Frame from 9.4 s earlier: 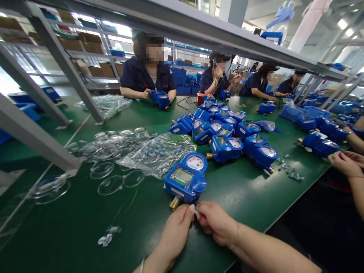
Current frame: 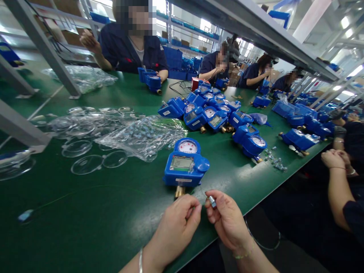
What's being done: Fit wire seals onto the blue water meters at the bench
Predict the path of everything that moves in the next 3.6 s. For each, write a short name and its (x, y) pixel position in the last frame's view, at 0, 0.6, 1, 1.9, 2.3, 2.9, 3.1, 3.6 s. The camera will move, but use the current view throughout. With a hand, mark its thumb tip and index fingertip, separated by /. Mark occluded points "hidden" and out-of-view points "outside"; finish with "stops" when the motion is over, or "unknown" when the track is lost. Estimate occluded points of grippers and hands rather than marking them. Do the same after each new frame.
light blue wire seal: (212, 202) (211, 201) (210, 201) (203, 205) (205, 206) (201, 204) stops
left hand: (199, 208)/(199, 214) (197, 208)/(197, 214) (197, 208)/(197, 216) (202, 207)/(205, 203) (205, 206)/(207, 203) (201, 204)/(206, 211) stops
right hand: (218, 194)/(208, 194) (217, 194)/(207, 195) (216, 197)/(207, 195) (202, 216)/(213, 195) (204, 213)/(214, 198) (206, 210)/(201, 216) (205, 210)/(202, 220) (203, 212)/(198, 215)

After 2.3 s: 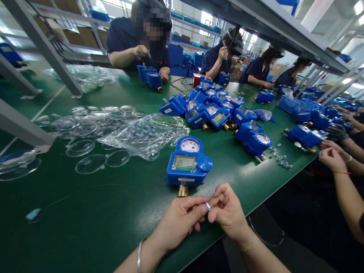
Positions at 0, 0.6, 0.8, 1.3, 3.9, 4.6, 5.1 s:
light blue wire seal: (208, 206) (205, 204) (204, 207) (205, 208) hidden (214, 216) (211, 216)
left hand: (209, 206)/(211, 203) (205, 205)/(209, 211) (203, 206)/(209, 213) (202, 206)/(207, 211) (203, 216)/(203, 232) (205, 195)/(202, 211) (203, 193)/(202, 207)
right hand: (207, 214)/(218, 198) (209, 211)/(205, 216) (209, 210)/(206, 220) (207, 212)/(202, 215) (206, 235)/(204, 235) (206, 199)/(202, 214) (206, 196)/(199, 209)

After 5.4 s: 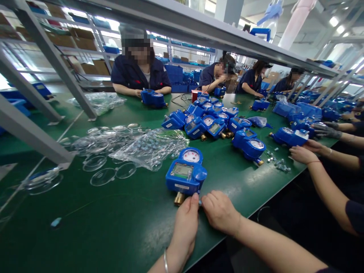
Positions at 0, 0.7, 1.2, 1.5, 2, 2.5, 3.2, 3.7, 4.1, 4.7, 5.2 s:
blue water meter: (185, 172) (185, 172) (185, 172) (186, 179) (186, 175) (186, 175) (195, 168) (198, 166) stops
light blue wire seal: (200, 202) (198, 198) (183, 200) (183, 200) (183, 200) (183, 200) hidden hidden hidden hidden hidden
light blue wire seal: (56, 222) (56, 222) (56, 222) (56, 222) (58, 230) (180, 242) hidden hidden hidden hidden hidden
right hand: (205, 207)/(204, 211) (200, 198)/(203, 202) (198, 196)/(207, 175) (195, 188)/(204, 167) (212, 198)/(218, 180) (187, 209)/(176, 215) (239, 197)/(238, 194) (231, 185)/(230, 183) (228, 184)/(227, 182) (231, 185)/(230, 183) (220, 183)/(219, 183)

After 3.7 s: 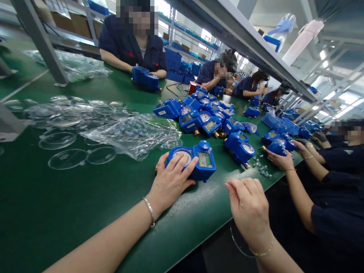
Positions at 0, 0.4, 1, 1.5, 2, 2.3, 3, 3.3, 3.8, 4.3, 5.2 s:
light blue wire seal: hidden hidden hidden hidden (222, 196) (223, 194) (215, 197) (217, 195) (216, 195) (212, 195) (211, 195)
left hand: (193, 180)/(197, 160) (193, 180)/(196, 161) (193, 179)/(196, 161) (204, 188)/(205, 185) (187, 214)/(183, 225) (207, 189)/(206, 207) (209, 196)/(209, 200) (208, 196)/(207, 202) (208, 197)/(207, 203) (210, 193)/(211, 199) (214, 193)/(215, 197)
right hand: (229, 187)/(228, 184) (226, 185)/(224, 183) (229, 186)/(227, 184) (215, 183)/(212, 183) (217, 197)/(214, 189) (227, 187)/(223, 189) (222, 198)/(219, 190) (223, 196)/(220, 188) (221, 199)/(219, 189) (217, 199)/(217, 183) (215, 201)/(211, 197)

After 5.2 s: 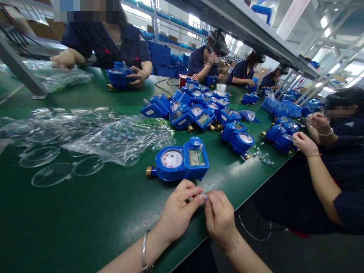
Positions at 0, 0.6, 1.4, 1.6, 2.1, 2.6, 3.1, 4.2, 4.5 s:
light blue wire seal: (205, 196) (205, 197) (203, 195) (203, 196) (202, 194) (200, 200) (199, 195) (199, 191) (198, 189)
left hand: (204, 196)/(207, 200) (204, 196)/(206, 206) (202, 195)/(204, 205) (201, 193)/(204, 203) (202, 192)/(204, 202) (199, 196)/(198, 211) (200, 191)/(200, 204) (199, 185)/(201, 197) (199, 183)/(200, 195)
right hand: (208, 203)/(203, 200) (207, 198)/(201, 210) (207, 196)/(200, 211) (204, 201)/(200, 199) (204, 202)/(200, 203) (202, 202)/(202, 213) (201, 195)/(203, 207) (202, 191)/(197, 199) (200, 192)/(197, 200)

